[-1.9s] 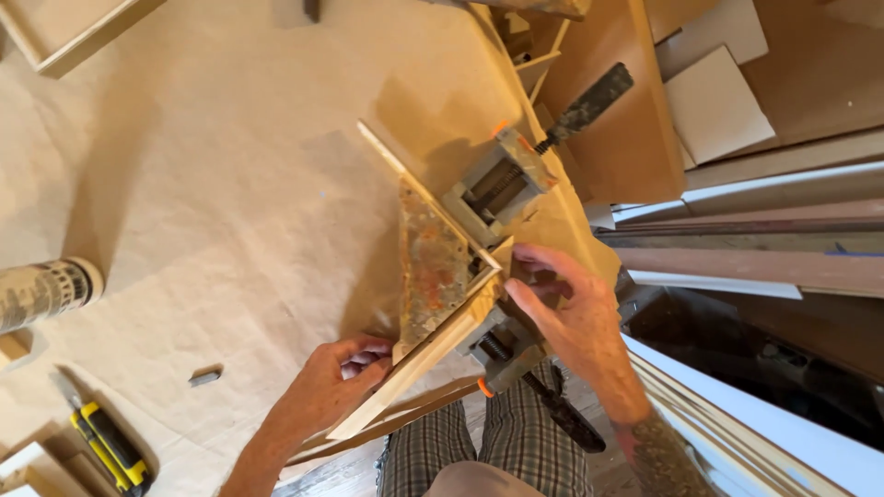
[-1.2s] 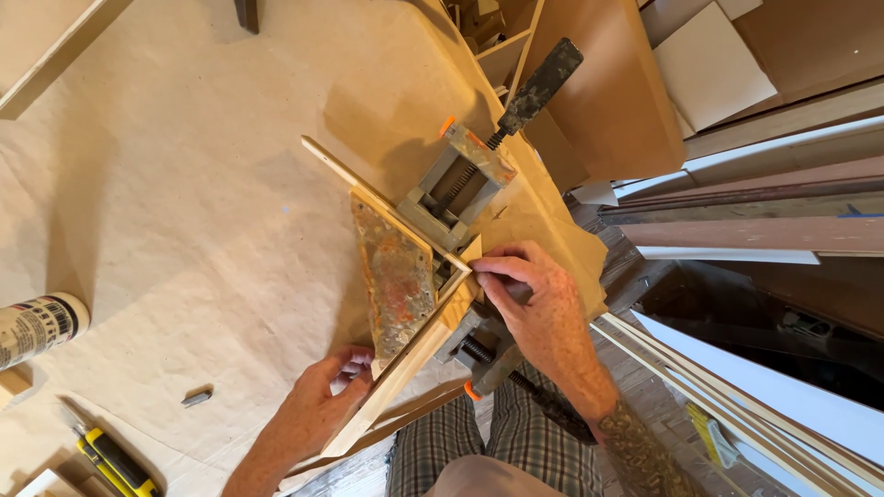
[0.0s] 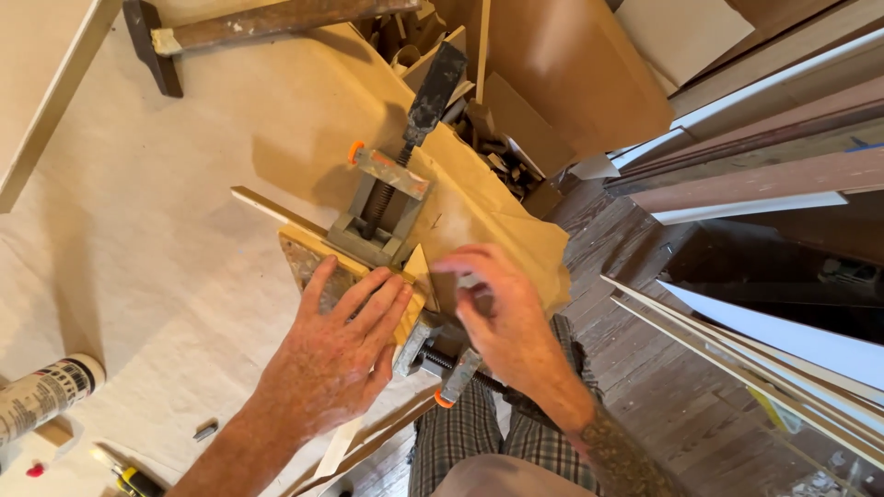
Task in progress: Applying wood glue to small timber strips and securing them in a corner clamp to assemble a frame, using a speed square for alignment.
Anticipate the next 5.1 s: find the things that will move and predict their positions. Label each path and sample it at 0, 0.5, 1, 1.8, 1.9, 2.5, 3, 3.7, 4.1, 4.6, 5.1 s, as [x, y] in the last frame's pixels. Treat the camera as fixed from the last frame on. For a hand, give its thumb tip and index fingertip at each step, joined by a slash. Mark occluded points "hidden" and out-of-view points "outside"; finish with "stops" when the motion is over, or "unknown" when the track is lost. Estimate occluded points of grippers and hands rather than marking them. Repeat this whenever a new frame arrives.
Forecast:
long mitred timber strip: [354, 421] [369, 403] [373, 392] [348, 401] [333, 396] stops
black clamp screw handle: [532, 410] [532, 410] [537, 412] [501, 410] [510, 409] [494, 416] [511, 441] [511, 441] [502, 442] [509, 416] [502, 415]
left hand: [396, 350]/[410, 291] [397, 348]/[408, 292] [397, 347]/[407, 292] [384, 333]/[415, 293] [385, 332]/[416, 290] [392, 340]/[410, 293] [388, 344]/[403, 299] [389, 389]/[393, 351] [507, 438]/[476, 455] [505, 400]/[530, 399] [499, 406]/[531, 399]
right hand: [461, 299]/[433, 278] [527, 426]/[532, 373] [529, 429]/[533, 392] [475, 411]/[515, 434] [488, 409]/[521, 430] [471, 430]/[505, 454] [441, 362]/[441, 275] [470, 309]/[475, 288] [409, 286]/[467, 335] [413, 283]/[445, 274] [420, 276]/[449, 263]

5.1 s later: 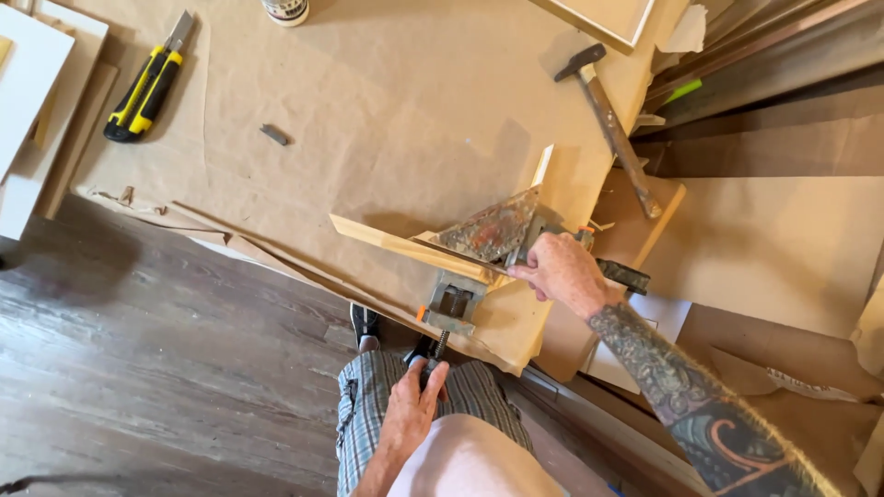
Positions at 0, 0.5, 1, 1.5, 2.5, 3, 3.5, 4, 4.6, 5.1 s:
small grey strip of brad nails: [275, 134] [275, 134] [275, 134] [275, 134] [236, 169] [208, 193] [188, 196] [191, 208] [243, 169] [243, 168]
single small brad nail: hidden hidden hidden hidden hidden hidden hidden hidden [334, 248] [424, 324]
left hand: [445, 369]/[445, 388] [342, 384]/[352, 348] outside/[13, 348] outside [272, 153]/[282, 139] [198, 202]/[222, 197] [192, 207]/[209, 210] [208, 217]/[214, 217] [250, 198]/[264, 169] [418, 345]/[419, 329]
right hand: [508, 276]/[539, 293] [424, 408]/[406, 390] [169, 460]/[201, 384] [9, 366]/[110, 289] [208, 279]/[234, 289] [192, 196]/[179, 167] [176, 207]/[167, 182] [177, 216]/[175, 195] [339, 256]/[331, 250] [433, 336]/[431, 327]

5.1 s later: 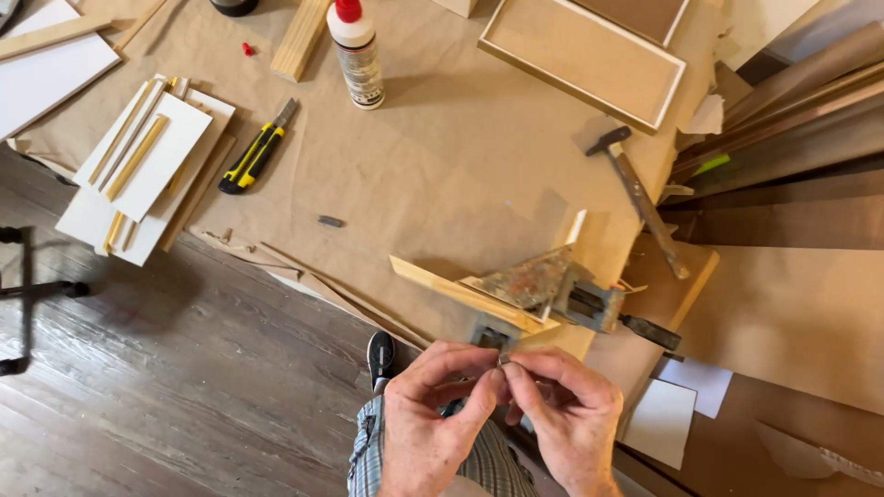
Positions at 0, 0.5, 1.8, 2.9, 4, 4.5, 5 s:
wooden-handled hammer: [639, 197] [639, 197] [639, 197] [639, 197] [614, 384] [598, 383] [595, 386]
single small brad nail: [503, 359] [582, 466] [586, 387] hidden hidden hidden hidden
left hand: [499, 375]/[500, 362] [564, 462]/[570, 472] [533, 397]/[519, 401] [542, 320]/[535, 326] [539, 322]/[536, 324] stops
right hand: [509, 370]/[507, 363] [581, 473]/[588, 463] [590, 401]/[583, 389] [562, 316]/[554, 314] [639, 446]/[641, 401] [617, 445]/[618, 400] [615, 448]/[615, 404]

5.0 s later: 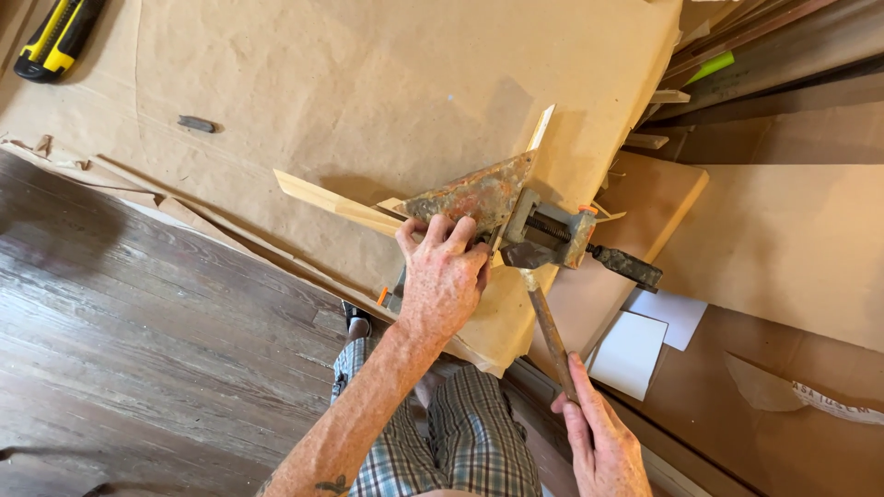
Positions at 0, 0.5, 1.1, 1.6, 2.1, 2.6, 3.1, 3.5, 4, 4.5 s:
wooden-handled hammer: [551, 335] [549, 335] [579, 343] [649, 377] [538, 344] [555, 347] [533, 330] [573, 335] [537, 330] [697, 210]
left hand: [478, 260]/[474, 265] [478, 261]/[473, 266] [482, 260]/[474, 266] [486, 275]/[486, 177] [478, 271]/[480, 171] [474, 272]/[477, 171] [475, 272]/[478, 172] [476, 270]/[479, 173] [476, 273]/[480, 173] [469, 288]/[491, 249]
right hand: [570, 409]/[573, 358] [569, 409]/[572, 358] [598, 427]/[606, 370] [645, 478]/[658, 412] [549, 427]/[556, 382] [550, 426]/[569, 381] [546, 414]/[557, 368] [568, 415]/[589, 371] [556, 416]/[572, 374] [694, 286]/[706, 241]

